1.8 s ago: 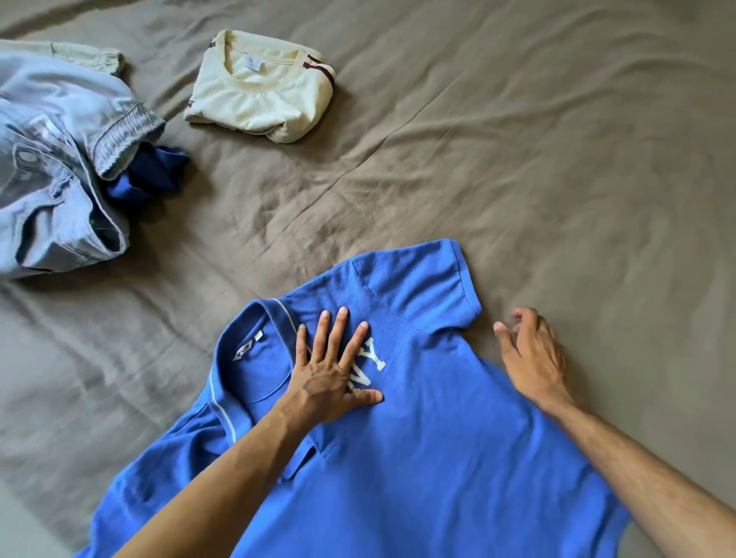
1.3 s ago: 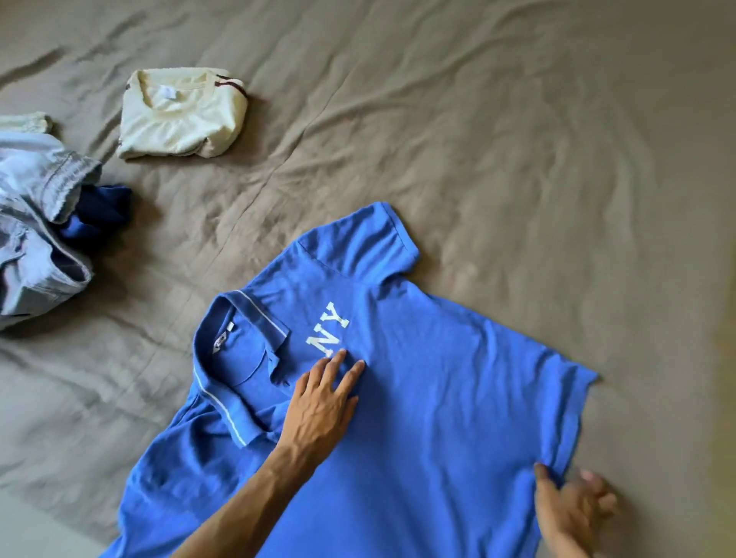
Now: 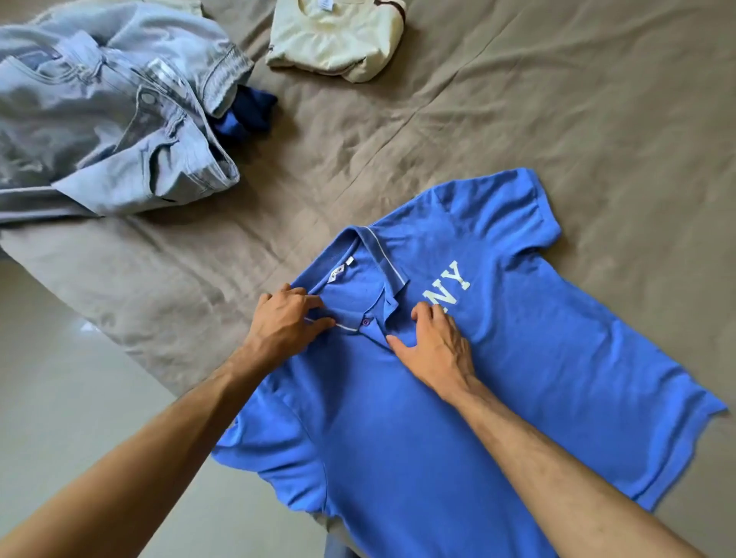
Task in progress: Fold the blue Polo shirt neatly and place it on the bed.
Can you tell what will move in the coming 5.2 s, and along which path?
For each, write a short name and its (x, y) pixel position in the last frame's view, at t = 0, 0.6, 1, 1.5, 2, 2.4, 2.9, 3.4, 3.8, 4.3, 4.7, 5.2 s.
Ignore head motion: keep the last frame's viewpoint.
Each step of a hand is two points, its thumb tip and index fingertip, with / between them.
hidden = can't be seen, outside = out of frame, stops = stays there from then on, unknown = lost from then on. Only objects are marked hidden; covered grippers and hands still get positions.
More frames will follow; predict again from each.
blue polo shirt: (460, 397) (474, 390) (467, 381) (474, 392) (479, 416) (480, 430) (469, 441) (470, 435) (460, 406) (475, 408) stops
left hand: (336, 319)/(322, 312) (363, 311)/(340, 316) (370, 316)/(354, 310) (258, 421)/(234, 415) (247, 485)/(228, 490) (263, 502)/(265, 489) (245, 500)/(252, 481) (246, 531)/(234, 539) (408, 442)/(397, 451) (509, 337)/(501, 321) (510, 342)/(506, 330) (503, 330)/(495, 319)
right hand: (390, 337)/(416, 321) (418, 291)/(425, 309) (387, 338)/(382, 310) (413, 546)/(410, 472) outside outside outside outside (621, 514)/(651, 520) (634, 471)/(646, 489) (650, 472)/(652, 481) (651, 462)/(660, 485)

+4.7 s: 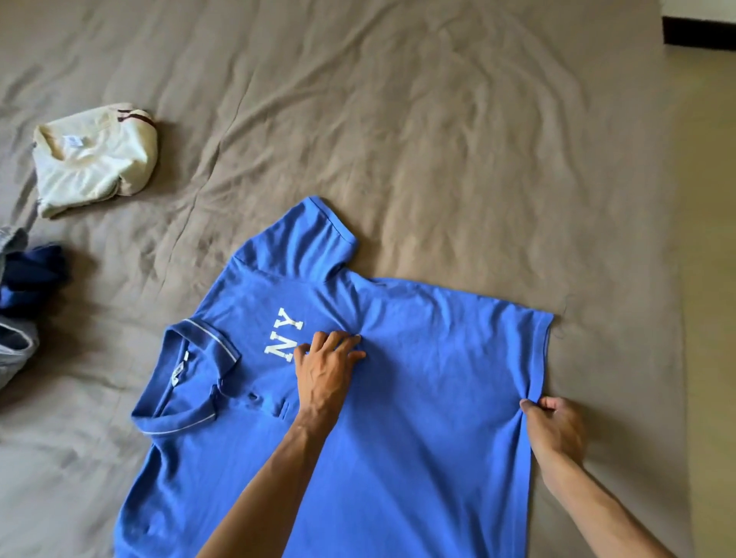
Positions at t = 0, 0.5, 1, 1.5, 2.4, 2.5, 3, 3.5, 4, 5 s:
blue polo shirt: (351, 420) (352, 425) (346, 421) (344, 418) (233, 407) (234, 403) (217, 423) (224, 394) outside hidden
left hand: (358, 353)/(355, 342) (350, 344)/(340, 337) (333, 341)/(335, 348) (339, 352)/(342, 342) (278, 367)/(271, 378) (282, 367)/(278, 376) (204, 387)/(215, 372) (20, 542)/(66, 511) unknown
right hand: (526, 403)/(532, 411) (519, 396)/(531, 414) (529, 401)/(537, 406) (533, 389)/(550, 386) (224, 295)/(196, 286) (221, 289)/(212, 289) (255, 262)/(260, 255) (382, 215)/(409, 212) outside unknown

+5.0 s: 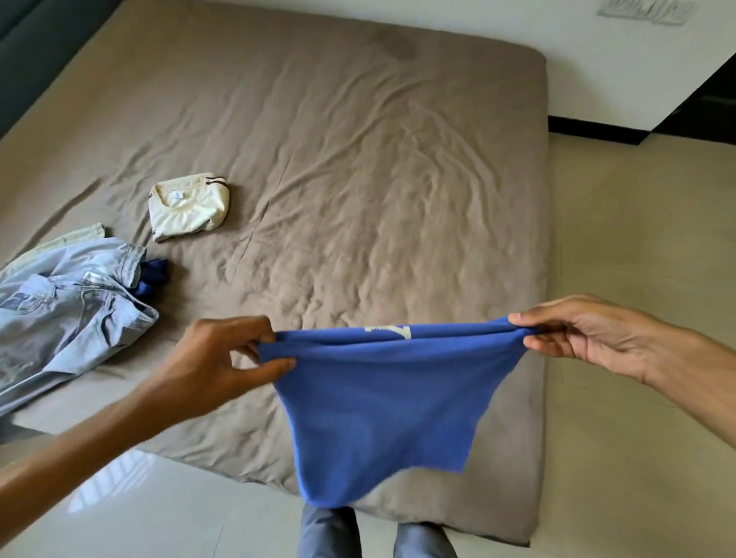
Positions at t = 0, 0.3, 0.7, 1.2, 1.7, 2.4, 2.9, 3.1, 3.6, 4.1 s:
blue polo shirt: (385, 397) (364, 343) (361, 336) (362, 340) (367, 387) (366, 404) stops
left hand: (290, 365)/(266, 362) (304, 301)/(296, 295) (306, 274)/(302, 261) (307, 331)/(304, 323) (296, 428)/(303, 431) (298, 458)/(307, 460) (302, 439)/(307, 438) (338, 393)/(337, 384) (370, 392)/(370, 393) (370, 392)/(373, 388)
right hand: (514, 324)/(511, 325) (428, 290)/(430, 288) (415, 257)/(415, 257) (433, 311)/(432, 309) (429, 430)/(433, 431) (430, 452)/(431, 456) (425, 411)/(430, 398) (393, 358)/(392, 330) (407, 362)/(399, 351) (424, 363)/(422, 359)

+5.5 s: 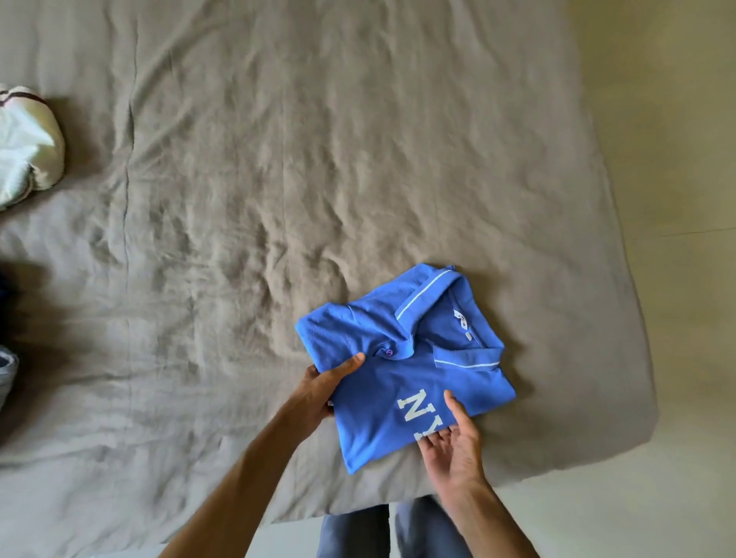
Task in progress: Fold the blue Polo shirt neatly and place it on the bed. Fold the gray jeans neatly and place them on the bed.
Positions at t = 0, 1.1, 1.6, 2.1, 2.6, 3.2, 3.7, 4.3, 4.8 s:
blue polo shirt: (403, 362) (414, 441) (438, 458) (440, 490) (239, 476) outside outside outside outside
left hand: (366, 358)/(363, 357) (303, 451)/(345, 457) (381, 438)/(388, 431) (394, 555)/(385, 495) (162, 518)/(204, 452) outside outside outside outside
right hand: (439, 396)/(432, 387) (439, 465)/(425, 449) (455, 473)/(440, 457) (461, 526)/(441, 492) (294, 437)/(271, 407) outside (47, 163)/(53, 165) (45, 191)/(63, 185) outside/(12, 251)

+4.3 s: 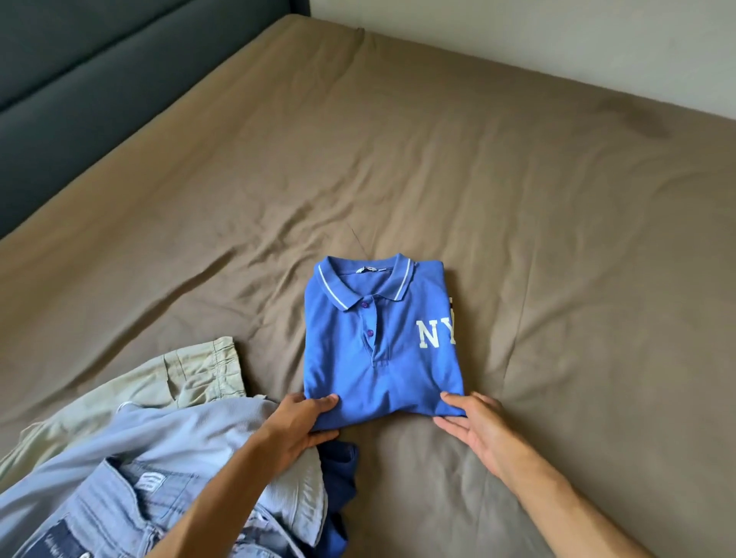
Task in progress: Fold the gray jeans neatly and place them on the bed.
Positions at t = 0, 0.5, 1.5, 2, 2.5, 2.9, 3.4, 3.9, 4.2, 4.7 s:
blue polo shirt: (382, 343) (399, 346) stops
gray jeans: (132, 518) (132, 518) outside hidden hidden hidden hidden hidden hidden hidden
left hand: (339, 400)/(334, 398) (304, 499)/(302, 476) outside unknown
right hand: (440, 401)/(448, 395) (396, 493)/(412, 475) outside unknown

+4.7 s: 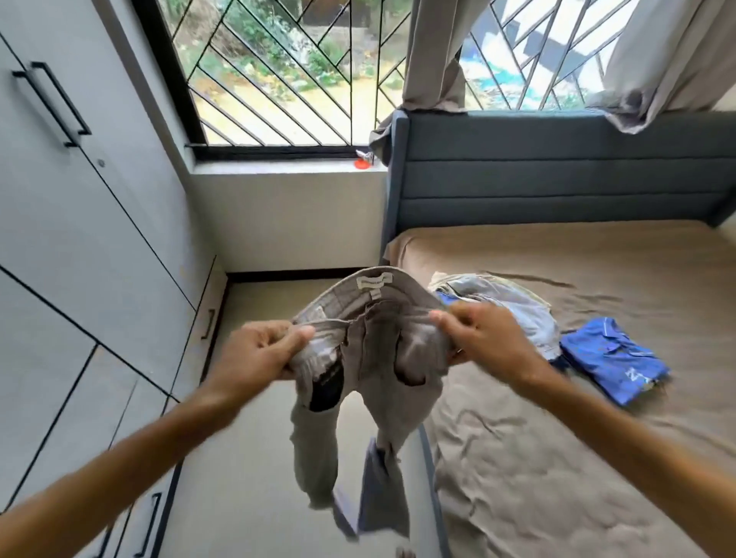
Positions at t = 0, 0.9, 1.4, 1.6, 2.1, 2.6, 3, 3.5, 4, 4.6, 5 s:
gray jeans: (368, 374) (411, 412) (418, 394) (429, 377) (404, 305) (412, 378) (402, 375) (447, 426) (481, 372) (492, 358) (505, 368)
left hand: (314, 333)/(312, 359) (284, 399)/(286, 397) (286, 396)/(287, 401) (295, 331)/(279, 350) (308, 221)/(289, 230) (399, 324)/(394, 345) (446, 359)/(426, 351) (433, 390)/(437, 341) (460, 294)/(454, 280) (535, 275)/(539, 204) (414, 339)/(436, 366)
right hand: (432, 315)/(455, 342) (571, 337)/(564, 341) (553, 334)/(574, 338) (555, 283)/(603, 299) (507, 219)/(548, 241) (408, 313)/(438, 327) (419, 328)/(432, 329) (471, 381)/(454, 363) (545, 309)/(535, 270) (539, 277)/(536, 264) (535, 268)/(522, 258)

